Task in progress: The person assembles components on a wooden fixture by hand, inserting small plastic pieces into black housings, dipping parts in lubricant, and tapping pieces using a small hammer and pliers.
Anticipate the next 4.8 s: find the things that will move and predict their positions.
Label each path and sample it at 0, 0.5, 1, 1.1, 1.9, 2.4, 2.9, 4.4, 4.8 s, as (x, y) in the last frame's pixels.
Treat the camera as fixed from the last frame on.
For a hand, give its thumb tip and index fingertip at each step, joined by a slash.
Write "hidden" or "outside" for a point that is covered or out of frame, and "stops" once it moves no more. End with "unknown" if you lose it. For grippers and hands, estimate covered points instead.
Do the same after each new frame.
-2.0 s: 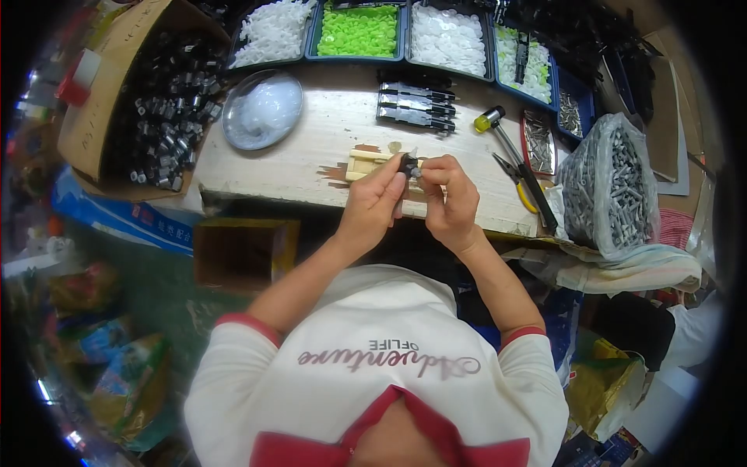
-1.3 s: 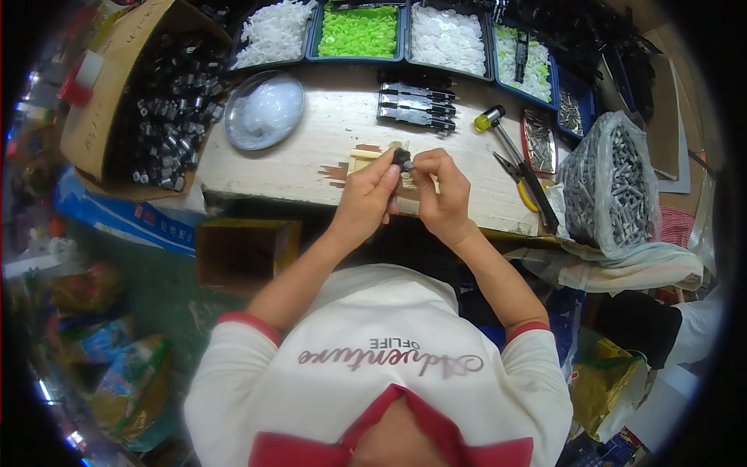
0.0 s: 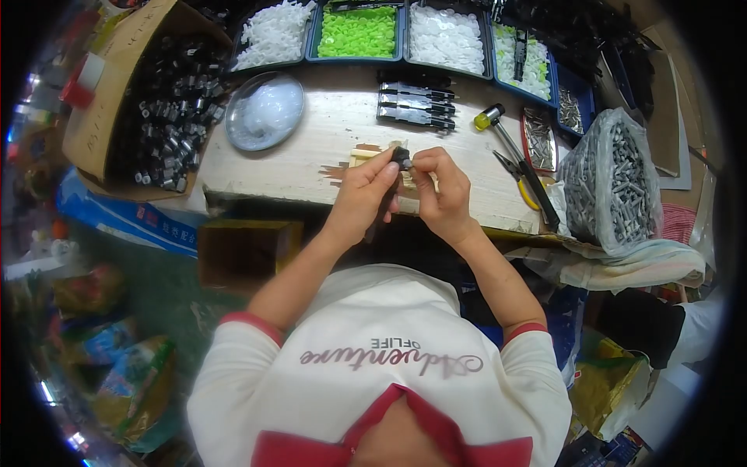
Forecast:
black plastic housing assembly: (390, 187) (396, 179) (401, 176) (400, 175) (400, 161) (403, 167) (394, 172) (404, 207) (402, 208)
yellow-handled pliers: (522, 180) (522, 180) (522, 180) (522, 180) (522, 180) (522, 180) (522, 180) (514, 186) (538, 180)
small grey plastic shaft: (407, 163) (410, 166) (411, 172) (409, 171) (406, 164) (406, 180) hidden hidden hidden
left hand: (395, 165)/(406, 153) (397, 168)/(403, 148) (401, 174)/(408, 154) (399, 173)/(407, 156) (399, 168)/(404, 151) (396, 172)/(406, 154) (387, 180)/(395, 159) (403, 171)/(427, 176) (400, 171)/(427, 179)
right hand: (415, 168)/(419, 166) (419, 170)/(421, 170) (423, 178)/(422, 177) (421, 180)/(420, 176) (416, 168)/(418, 166) (413, 179)/(411, 193) (401, 182)/(400, 195) (509, 196)/(512, 190) (548, 185)/(540, 197)

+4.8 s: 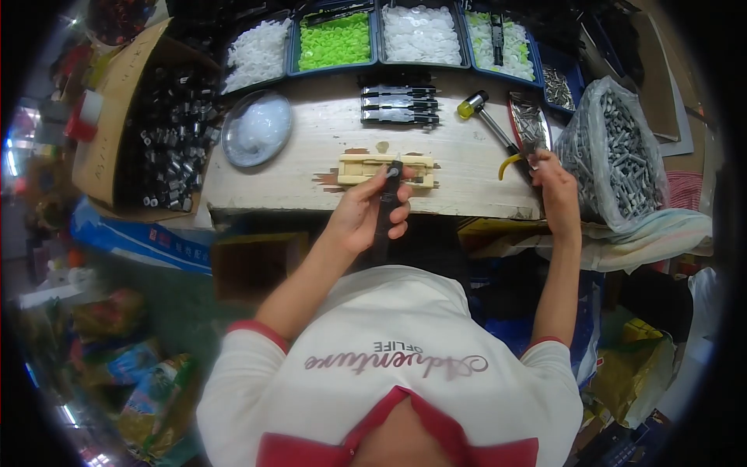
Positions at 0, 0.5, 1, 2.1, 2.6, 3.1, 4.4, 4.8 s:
black plastic housing assembly: (388, 205) (386, 203) (366, 175) (362, 188) (365, 188) (378, 163) (404, 133) (397, 132)
yellow-handled pliers: (525, 161) (479, 184) (410, 211) (434, 194) (487, 186) (498, 178) stops
left hand: (382, 169)/(410, 174) (377, 168)/(396, 168) (368, 173)/(372, 155) (353, 153)/(380, 156) (355, 151)/(380, 154) (386, 164)/(390, 155) (373, 141)/(368, 124) (270, 153)/(266, 152)
right hand: (539, 166)/(532, 179) (472, 198)/(467, 203) (401, 225)/(409, 222) (424, 205)/(434, 202) (476, 197)/(492, 193) (493, 187)/(506, 181) (510, 54)/(498, 43) (489, 29)/(495, 27)

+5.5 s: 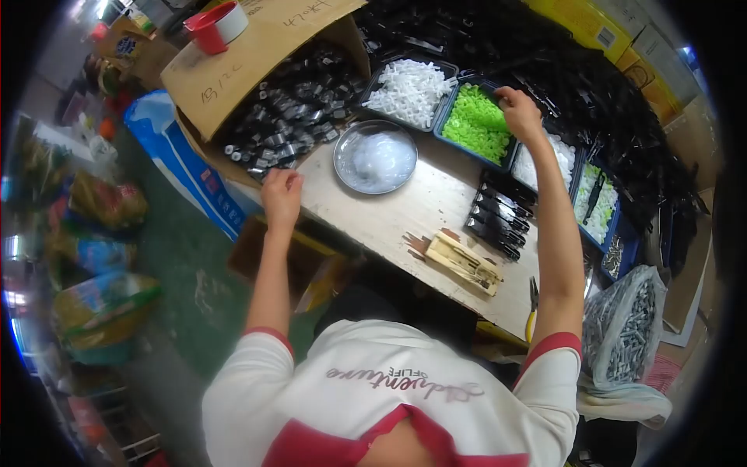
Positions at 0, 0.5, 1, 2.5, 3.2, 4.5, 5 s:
black plastic housing half: (497, 96) (474, 164) (437, 247) (466, 263) stops
small silver motor: hidden hidden (350, 211) (448, 250) (446, 248) (453, 255) (446, 250)
left hand: (301, 176)/(297, 173) (283, 164)/(265, 146) (301, 162)/(289, 143) (443, 256)/(455, 246) (441, 245)/(439, 245) (445, 248)/(444, 240) (432, 190)/(427, 184)
right hand: (504, 104)/(498, 92) (487, 240)/(478, 224) (454, 270)/(445, 242) (472, 261)/(473, 254) (472, 258)/(472, 254) (576, 280)/(579, 275) (578, 282)/(578, 277)

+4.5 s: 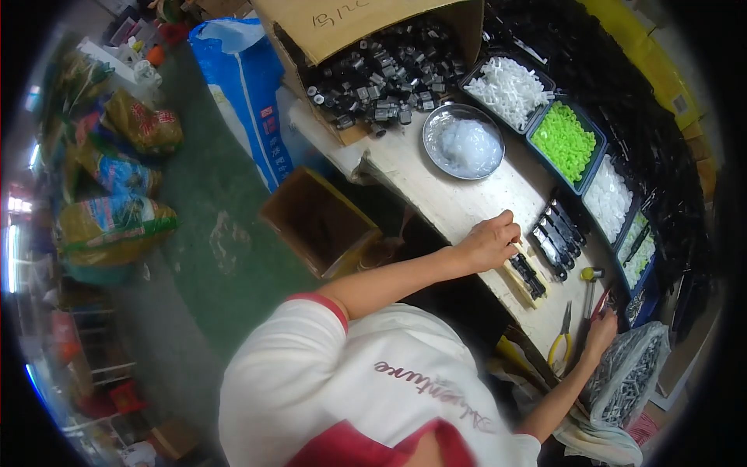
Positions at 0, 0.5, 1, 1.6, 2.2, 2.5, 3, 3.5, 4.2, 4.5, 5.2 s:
small green gear: hidden hidden hidden hidden (546, 263) (550, 268) (544, 267) (544, 267) hidden hidden (521, 262)
left hand: (512, 250)/(513, 242) (519, 191)/(516, 184) (550, 142)/(550, 138) (559, 208)/(562, 202) (541, 255)/(547, 248) (541, 258)/(546, 253) (540, 268)/(550, 260) (540, 272)/(549, 262) (516, 250)/(526, 243) (518, 253)/(526, 246) (597, 210)/(597, 205)
right hand: (601, 316)/(605, 312) (603, 318)/(605, 314) (605, 312)/(607, 310) (610, 298)/(611, 295) (562, 264)/(566, 266) (558, 268)/(566, 268) (551, 268)/(556, 265) (547, 273)/(553, 273) (528, 264)/(531, 261) (527, 265)/(530, 263) (580, 289)/(582, 291)

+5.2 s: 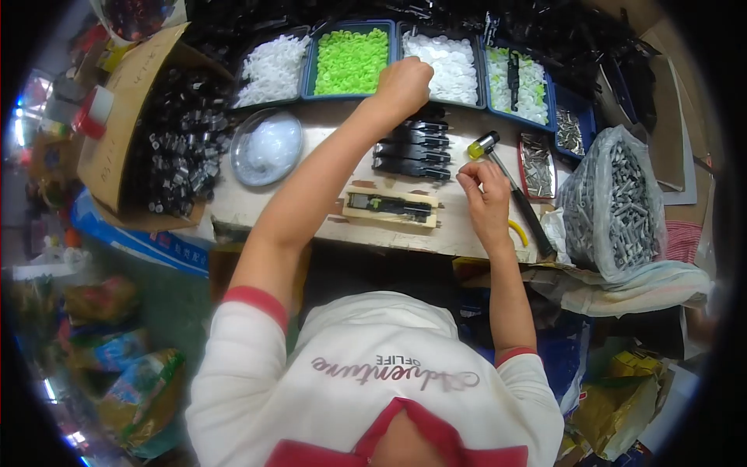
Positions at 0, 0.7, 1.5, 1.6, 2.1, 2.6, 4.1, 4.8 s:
small white gear: hidden (414, 134) (394, 212) (391, 206) hidden hidden hidden hidden
left hand: (423, 89)/(419, 85) (412, 123)/(415, 126) (388, 211)/(395, 208) (384, 205)/(391, 203) (379, 204)/(380, 188) (378, 212)/(380, 196) (434, 187)/(434, 170) (535, 121)/(534, 115)
right hand: (462, 176)/(466, 177) (458, 174)/(459, 172) (398, 200)/(400, 198) (399, 201)/(400, 196) (409, 209)/(407, 205) (396, 210)/(392, 203) (527, 190)/(527, 185) (537, 175)/(535, 172)

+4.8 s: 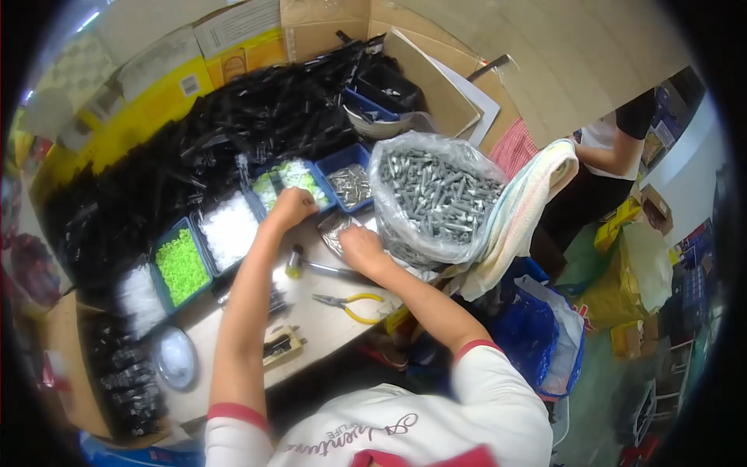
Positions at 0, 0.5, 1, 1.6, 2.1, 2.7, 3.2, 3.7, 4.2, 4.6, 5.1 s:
small white gear: hidden hidden hidden hidden (274, 289) (260, 361) (255, 363) (253, 361) (251, 357) (257, 350) hidden
left hand: (315, 210)/(312, 206) (305, 208)/(311, 206) (302, 203)/(304, 202) (296, 195)/(295, 195) (270, 289)/(271, 282) (255, 363)/(254, 357) unknown
right hand: (348, 244)/(347, 243) (350, 249)/(350, 248) (351, 246)/(349, 245) (344, 246)/(343, 245) (312, 281)/(308, 277) (274, 345)/(265, 345) (265, 352)/(256, 353) (261, 350)/(250, 353) (264, 353)/(256, 352) stops

